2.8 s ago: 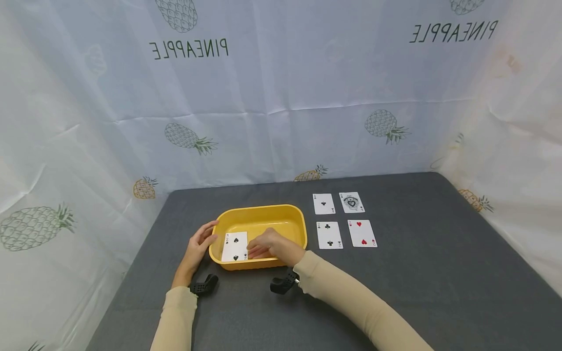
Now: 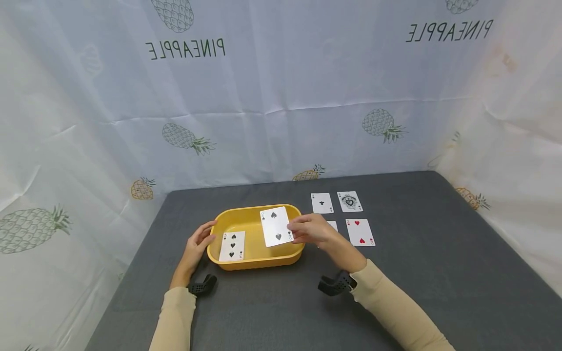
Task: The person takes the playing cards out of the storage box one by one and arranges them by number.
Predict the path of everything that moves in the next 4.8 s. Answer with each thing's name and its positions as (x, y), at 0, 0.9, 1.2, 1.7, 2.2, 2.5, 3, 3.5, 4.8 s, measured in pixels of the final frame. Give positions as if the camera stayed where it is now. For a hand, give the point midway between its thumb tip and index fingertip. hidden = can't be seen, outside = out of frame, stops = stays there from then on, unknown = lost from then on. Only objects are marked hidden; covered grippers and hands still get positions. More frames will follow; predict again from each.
two of spades playing card: (276, 226) (323, 223) (340, 223) (361, 222) (375, 224) (382, 227) (389, 230) (395, 233) (394, 232)
right hand: (287, 229) (335, 229) (351, 227) (371, 228) (387, 229) (395, 231) unknown

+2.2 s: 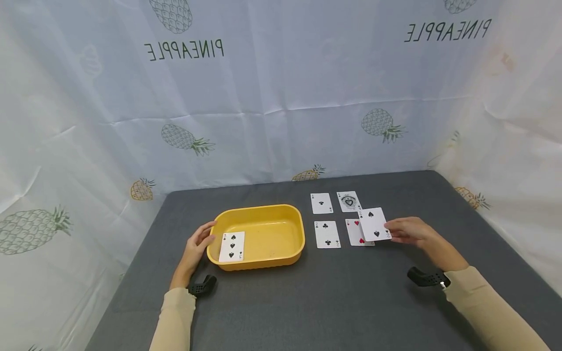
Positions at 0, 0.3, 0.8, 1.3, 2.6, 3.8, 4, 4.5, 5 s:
two of spades playing card: (374, 224) (381, 227) (387, 230) (394, 232) stops

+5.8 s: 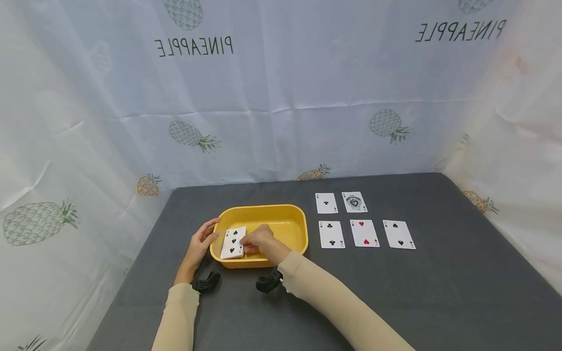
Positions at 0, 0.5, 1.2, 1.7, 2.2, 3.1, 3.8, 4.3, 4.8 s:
three of spades playing card: (234, 241) (236, 241) (236, 237) (240, 233) (254, 232) (290, 238) (321, 252) (334, 264) (339, 275)
right hand: (240, 245) (243, 244) (242, 240) (249, 236) (264, 238) (301, 241) (332, 259) (346, 272) (351, 283)

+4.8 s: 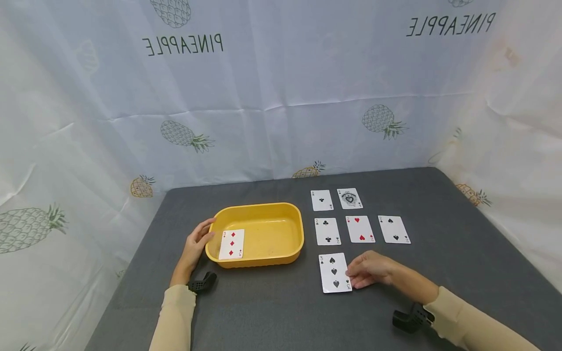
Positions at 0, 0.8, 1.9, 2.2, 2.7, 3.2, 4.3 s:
right hand: (347, 279) (348, 278) (317, 259) (303, 251) (278, 238) (260, 239) (241, 240)

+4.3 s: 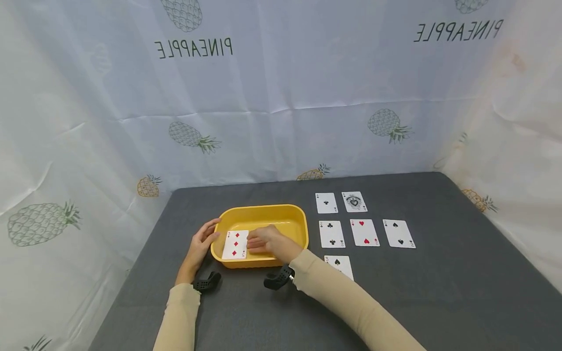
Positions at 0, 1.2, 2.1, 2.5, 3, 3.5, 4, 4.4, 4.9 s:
three of diamonds playing card: (235, 245) (235, 242) (240, 240) (240, 240) (247, 235) (257, 233) (271, 235) (287, 239) (311, 248)
right hand: (246, 240) (241, 242) (248, 241) (247, 239) (254, 233) (265, 232) (281, 234) (298, 239) (321, 248)

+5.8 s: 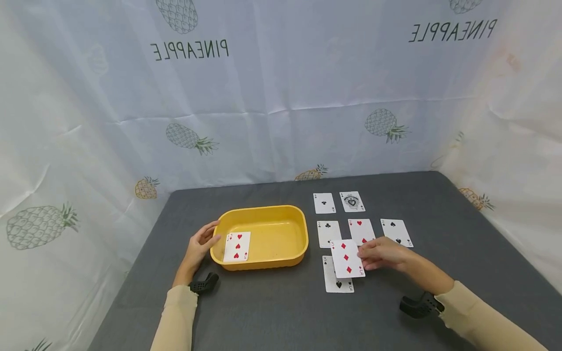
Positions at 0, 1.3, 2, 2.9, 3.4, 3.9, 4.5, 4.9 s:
three of diamonds playing card: (347, 258) (375, 269) stops
right hand: (358, 260) (387, 273) (381, 264) (317, 248) (286, 238) (261, 239) (247, 245) (243, 242)

